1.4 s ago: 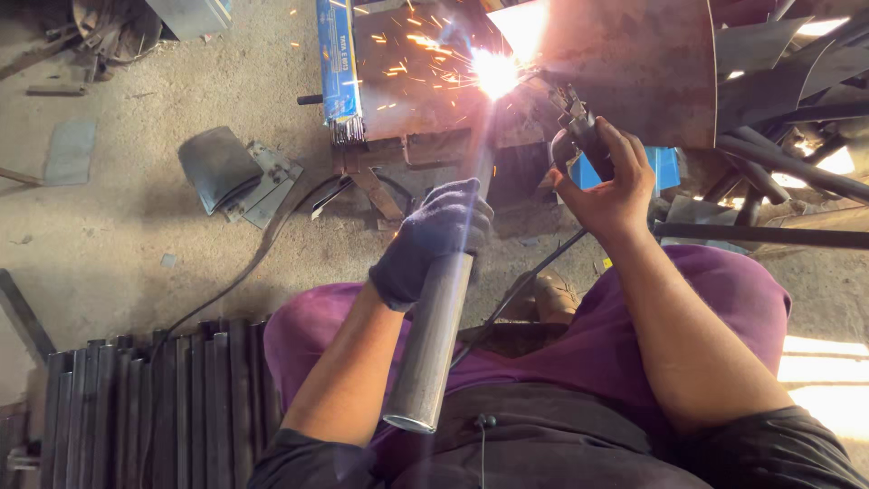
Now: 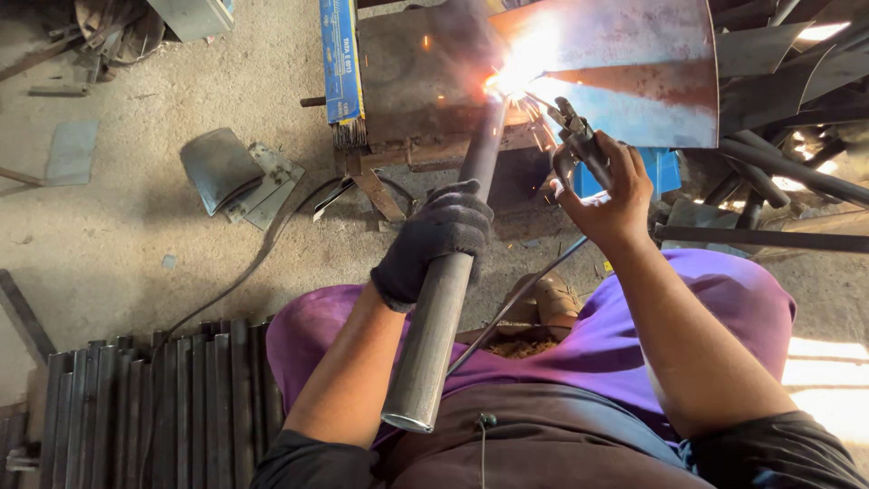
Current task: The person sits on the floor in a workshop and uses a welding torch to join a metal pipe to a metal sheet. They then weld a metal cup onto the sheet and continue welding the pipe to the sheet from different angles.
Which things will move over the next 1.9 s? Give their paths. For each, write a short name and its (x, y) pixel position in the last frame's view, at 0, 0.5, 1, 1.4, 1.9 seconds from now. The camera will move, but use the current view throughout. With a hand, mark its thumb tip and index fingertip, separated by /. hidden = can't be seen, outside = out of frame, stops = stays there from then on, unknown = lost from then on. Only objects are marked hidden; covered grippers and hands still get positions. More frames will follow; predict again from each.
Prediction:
metal pipe with welded sheet blade: (475, 183) (479, 176) (463, 127) (436, 91) (440, 122)
welding electrode holder: (584, 144) (629, 135) (825, 214) (732, 316) (736, 329)
left hand: (486, 265)/(479, 251) (489, 263)/(485, 243) (456, 208)/(441, 197) (414, 92)/(390, 88) (440, 49)/(408, 29)
right hand: (560, 187)/(599, 136) (582, 175)/(648, 120) outside/(824, 190) (736, 297)/(692, 307) (743, 313)/(714, 316)

